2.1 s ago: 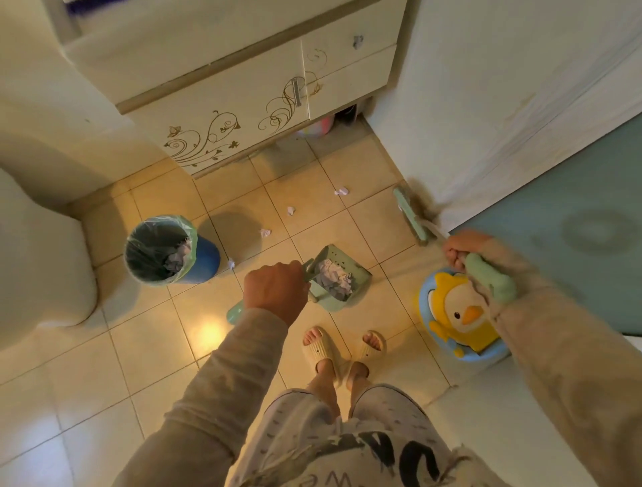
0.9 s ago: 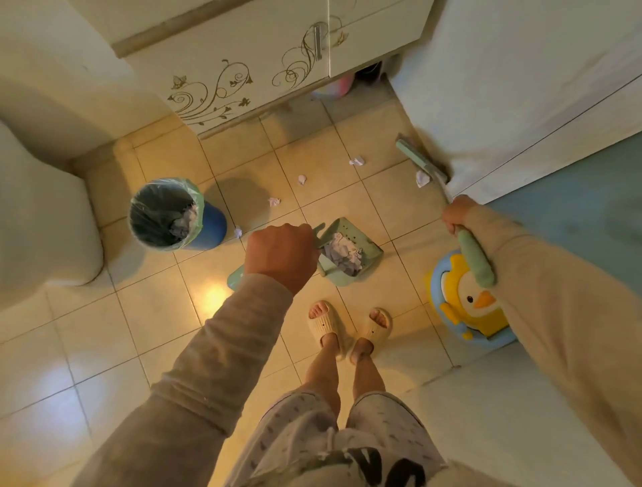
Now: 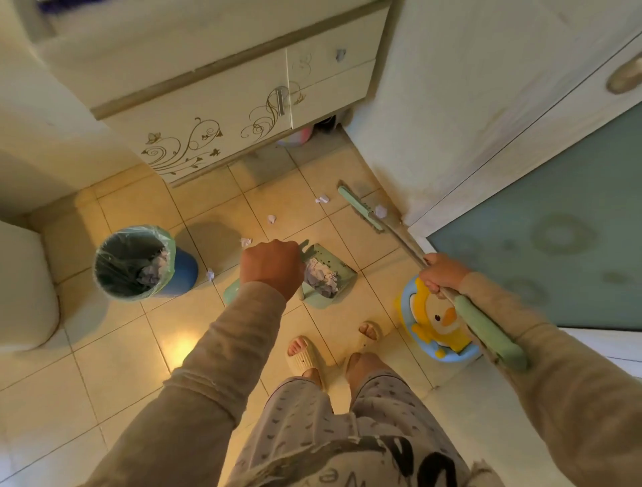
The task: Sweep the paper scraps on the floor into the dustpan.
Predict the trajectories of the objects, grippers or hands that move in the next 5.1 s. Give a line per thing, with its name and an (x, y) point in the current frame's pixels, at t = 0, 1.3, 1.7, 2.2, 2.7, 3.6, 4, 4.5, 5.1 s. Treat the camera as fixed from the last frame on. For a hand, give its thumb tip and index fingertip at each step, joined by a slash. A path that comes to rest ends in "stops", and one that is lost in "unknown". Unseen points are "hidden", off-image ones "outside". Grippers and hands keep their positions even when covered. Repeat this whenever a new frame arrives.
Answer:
green broom with metal pole: (409, 249) (461, 185) (454, 184) (443, 204) (455, 197) (412, 150) (427, 171) (346, 155) (336, 218)
green long-handled dustpan: (326, 276) (398, 198) (395, 197) (394, 199) (379, 206) (364, 201) (358, 210) (325, 246) (289, 284)
pile of paper scraps: (322, 276) (396, 199) (393, 198) (391, 198) (378, 205) (363, 200) (357, 209) (323, 245) (287, 284)
flat white paper scrap: (380, 211) (380, 211) (375, 219) (366, 226) hidden hidden hidden hidden hidden
crumpled paper scrap: (272, 218) (272, 218) (272, 218) (272, 218) (272, 218) (272, 218) (272, 218) (272, 218) (275, 260)
crumpled paper scrap: (246, 242) (246, 242) (246, 242) (246, 242) (246, 242) (246, 242) (246, 242) (246, 242) (255, 270)
left hand: (300, 254)/(289, 257) (369, 178)/(355, 184) (366, 176)/(353, 182) (366, 179)/(353, 182) (344, 189)/(331, 193) (324, 209)/(315, 221) (318, 217)/(306, 228) (285, 283)/(282, 299) (249, 313)/(240, 323)
right hand: (430, 282)/(422, 279) (483, 203)/(473, 200) (467, 197)/(469, 192) (457, 224)/(447, 221) (477, 218)/(473, 212) (428, 160)/(430, 160) (460, 169)/(451, 174) (370, 157)/(362, 163) (360, 217)/(351, 221)

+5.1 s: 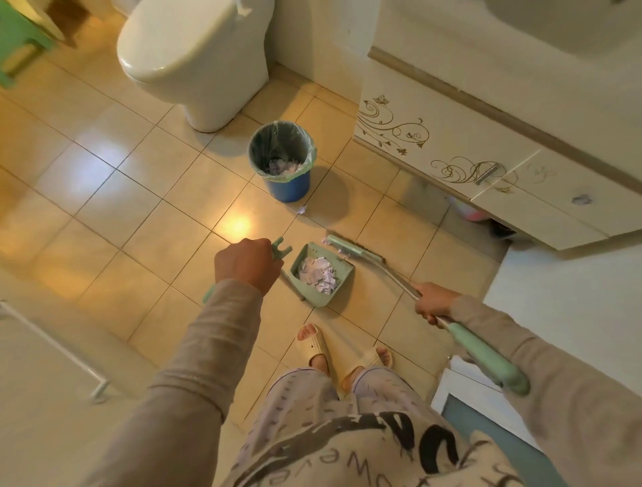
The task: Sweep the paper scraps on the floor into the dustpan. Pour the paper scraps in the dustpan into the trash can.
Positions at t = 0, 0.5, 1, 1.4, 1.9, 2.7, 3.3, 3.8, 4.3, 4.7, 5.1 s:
green broom with metal pole: (405, 286) (409, 277) (372, 209) (354, 207) (382, 227) (346, 245) (340, 251) stops
green long-handled dustpan: (319, 275) (302, 276) (295, 263) (294, 255) (286, 269) (207, 216) (219, 117) (251, 120) (263, 132) (263, 130) (252, 124)
pile of paper scraps: (318, 273) (302, 274) (296, 261) (294, 253) (286, 269) (204, 210) (218, 109) (253, 125) (272, 159) (283, 165) (283, 165)
left hand: (277, 255)/(267, 252) (262, 254)/(253, 255) (247, 269)/(236, 276) (242, 270)/(233, 276) (248, 287)/(235, 284) (205, 282)/(196, 273) (206, 289)/(204, 266) (216, 277)/(228, 254) (212, 312)/(211, 299) (208, 312)/(208, 292) (99, 249)/(117, 226)
right hand: (420, 309)/(411, 302) (434, 301)/(420, 286) (396, 221)/(389, 221) (377, 217)/(371, 218) (420, 231)/(400, 228) (354, 256)/(353, 252) (339, 265)/(342, 265) (349, 261)/(353, 262) (346, 262)/(350, 266) (350, 262)/(352, 261) (349, 267)/(351, 266)

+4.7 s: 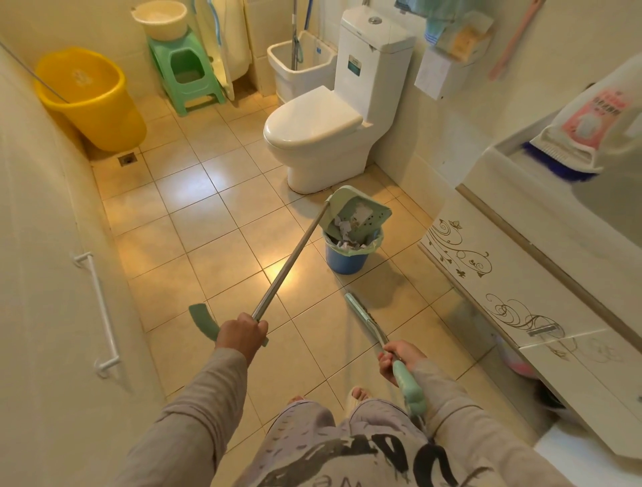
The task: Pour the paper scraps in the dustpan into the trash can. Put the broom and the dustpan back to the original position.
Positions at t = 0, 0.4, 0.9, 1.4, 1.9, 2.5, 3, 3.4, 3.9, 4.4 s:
green broom with metal pole: (381, 337) (379, 339) (377, 341) (369, 337) (352, 331) (341, 297) (298, 228) (261, 182) (220, 165) (203, 128)
green long-handled dustpan: (353, 214) (348, 207) (346, 216) (326, 201) (257, 233) (227, 322) (214, 251) (166, 199) (116, 159) (116, 104)
left hand: (243, 336)/(251, 320) (200, 250)/(219, 239) (226, 322)/(230, 309) (215, 330)/(223, 315) (217, 337)/(214, 322) (187, 327)/(183, 321) (164, 284)/(162, 285) (134, 234)/(115, 238) (67, 173)/(60, 177) (65, 119)/(58, 120)
right hand: (381, 351)/(383, 352) (378, 356)/(381, 356) (374, 360)/(377, 362) (368, 357)/(370, 358) (353, 347)/(353, 351) (343, 298)/(340, 298) (304, 236)/(311, 226) (269, 187)/(269, 180) (224, 170)/(220, 163) (211, 131)/(207, 122)

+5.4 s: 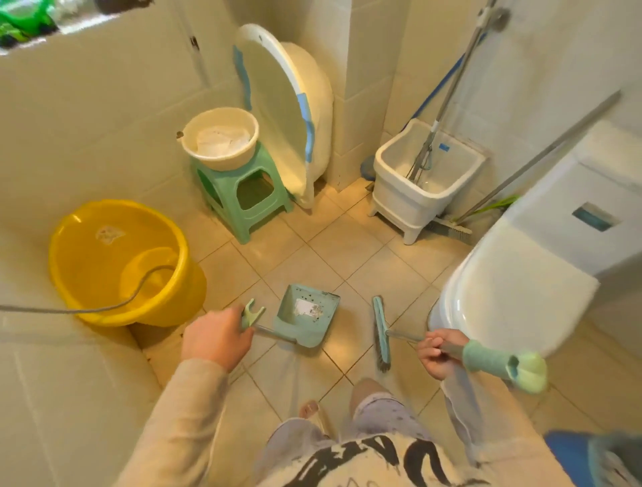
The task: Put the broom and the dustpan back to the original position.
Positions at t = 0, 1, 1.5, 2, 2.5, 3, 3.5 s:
green broom with metal pole: (413, 338) (438, 200) (451, 156) (513, 120) (552, 121) (563, 114) (568, 115)
green long-handled dustpan: (305, 316) (379, 192) (412, 158) (454, 149) (491, 141) (493, 128) (508, 125)
left hand: (256, 317)/(249, 310) (380, 164)/(380, 164) (451, 126)/(457, 134) (503, 107)/(500, 119) (529, 101)/(527, 111) (531, 92)/(540, 104) (554, 91)/(563, 99)
right hand: (424, 339)/(433, 334) (458, 200)/(465, 192) (483, 143)/(475, 134) (514, 115)/(510, 111) (542, 123)/(551, 111) (572, 113)/(564, 104) (581, 113)/(573, 103)

